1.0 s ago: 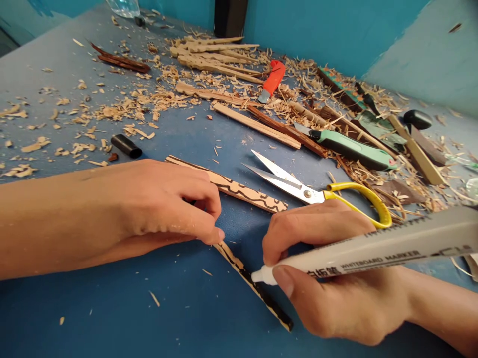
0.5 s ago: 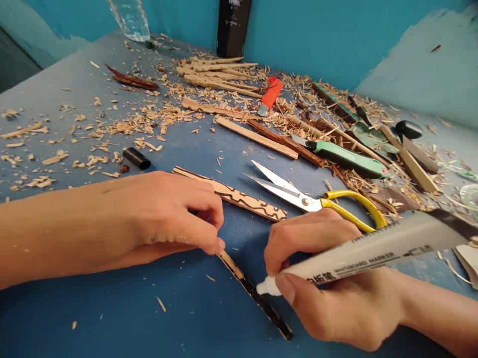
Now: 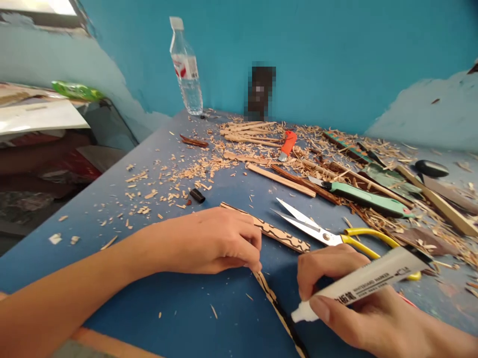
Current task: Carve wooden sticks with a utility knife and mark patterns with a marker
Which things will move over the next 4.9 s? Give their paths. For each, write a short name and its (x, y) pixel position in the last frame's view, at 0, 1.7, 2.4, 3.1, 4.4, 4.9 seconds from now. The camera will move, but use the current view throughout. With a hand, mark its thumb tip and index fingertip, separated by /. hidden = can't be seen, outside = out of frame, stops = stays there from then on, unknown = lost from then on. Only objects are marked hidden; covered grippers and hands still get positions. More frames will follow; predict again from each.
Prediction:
white whiteboard marker: (362, 282) (453, 235) (369, 202) (383, 207) stops
wide wooden stick with wavy black pattern: (267, 229) (271, 229) (256, 183) (267, 227) hidden hidden
left hand: (253, 262)/(258, 279) (258, 226)/(265, 223) (255, 191)/(250, 180) (297, 177)/(274, 186) unknown
right hand: (313, 301)/(313, 316) (383, 217)/(375, 194) (351, 258)/(346, 230) (371, 200)/(354, 183) unknown

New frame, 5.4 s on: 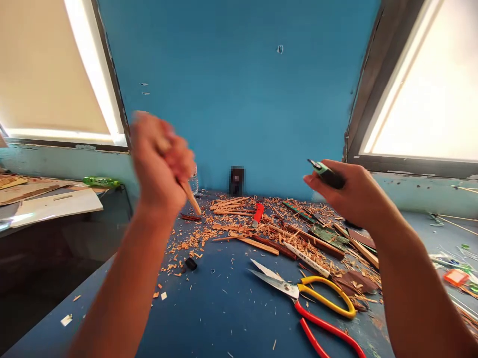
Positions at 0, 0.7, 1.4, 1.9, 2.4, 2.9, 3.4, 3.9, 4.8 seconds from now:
wide wooden stick with wavy black pattern: (179, 179) (266, 199) (257, 233) (266, 204) (264, 230) (258, 213) (270, 195) (263, 232) (220, 301)
green and black utility knife: (330, 176) (323, 192) (291, 183) (325, 189) (293, 187) (306, 180) (303, 189) (282, 189) (281, 272)
left hand: (159, 128)/(167, 144) (302, 214)/(279, 209) (289, 175)/(273, 196) (338, 222)/(276, 209) (294, 176)/(275, 200) (309, 186)/(270, 193) (312, 195)/(280, 202) (288, 185)/(272, 202) (254, 266)/(241, 271)
right hand: (302, 179)/(330, 192) (302, 191)/(325, 201) (297, 189)/(301, 191) (311, 196)/(332, 199) (295, 192)/(298, 192) (298, 184)/(309, 192) (295, 194)/(311, 199) (288, 194)/(288, 193) (268, 274)/(279, 278)

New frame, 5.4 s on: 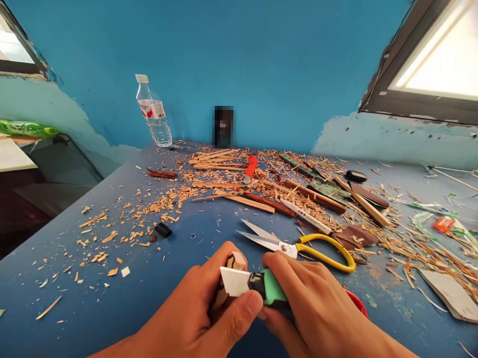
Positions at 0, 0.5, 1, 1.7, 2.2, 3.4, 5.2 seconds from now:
wide wooden stick with wavy black pattern: (226, 283) (217, 310) (228, 284) (233, 283) (239, 286) (244, 288) hidden
green and black utility knife: (272, 287) (277, 259) (281, 289) (283, 302) (285, 305) (286, 301) (270, 279)
left hand: (266, 292)/(243, 298) (267, 259)/(242, 275) (277, 289)/(247, 304) (271, 307)/(242, 312) (277, 300)/(249, 324) (298, 328)/(252, 338) unknown
right hand: (262, 299)/(262, 279) (266, 268)/(276, 258) (265, 303)/(267, 276) (267, 317)/(265, 288) (273, 309)/(276, 287) (272, 319)/(274, 304) (265, 289)/(265, 271)

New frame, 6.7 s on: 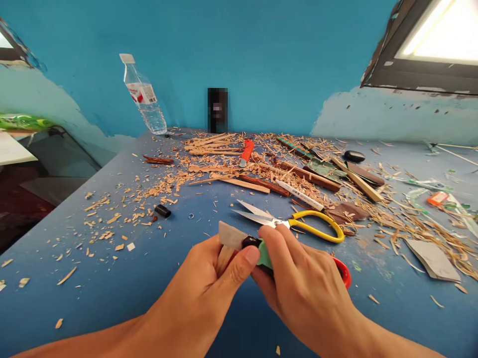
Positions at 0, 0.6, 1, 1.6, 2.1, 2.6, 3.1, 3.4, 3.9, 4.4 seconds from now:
wide wooden stick with wavy black pattern: (224, 261) (226, 256) (224, 255) (222, 248) (224, 247) (220, 263) (219, 271) (220, 265) (224, 258) (199, 284)
green and black utility knife: (264, 255) (267, 263) (263, 248) (286, 236) (270, 259) (262, 267) (271, 260) (264, 275) (258, 263) (360, 130)
left hand: (264, 258)/(225, 285) (256, 265)/(232, 279) (263, 244)/(233, 273) (236, 240)/(237, 261) (239, 243)/(240, 267) (255, 258)/(234, 278) (271, 273)/(235, 287) (274, 281)/(229, 290) (264, 260)/(239, 275) (233, 216)/(222, 245)
right hand: (255, 258)/(257, 241) (255, 266)/(259, 257) (257, 248)/(263, 236) (269, 243)/(270, 235) (257, 272)/(253, 255) (252, 274)/(252, 259) (257, 266)/(256, 247) (252, 285)/(248, 265) (255, 261)/(252, 251) (342, 131)/(311, 138)

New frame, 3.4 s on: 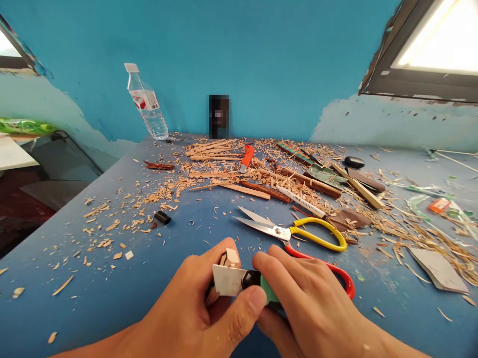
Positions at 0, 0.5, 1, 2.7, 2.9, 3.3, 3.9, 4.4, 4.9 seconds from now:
wide wooden stick with wavy black pattern: (221, 276) (225, 268) (200, 296) hidden hidden (181, 257) (177, 261) (196, 267) (190, 272)
green and black utility knife: (267, 287) (261, 274) (361, 139) (328, 211) (324, 206) (306, 212) (259, 259) (259, 277) (261, 240)
left hand: (277, 295)/(231, 303) (267, 271)/(241, 286) (235, 224)/(223, 255) unknown
right hand: (255, 298)/(250, 276) (257, 272)/(254, 261) (343, 140)/(312, 145) (312, 212)/(302, 202) (312, 209)/(302, 198) (308, 221)/(294, 207) (242, 281)/(243, 242) (242, 303)/(242, 254) (249, 253)/(254, 219)

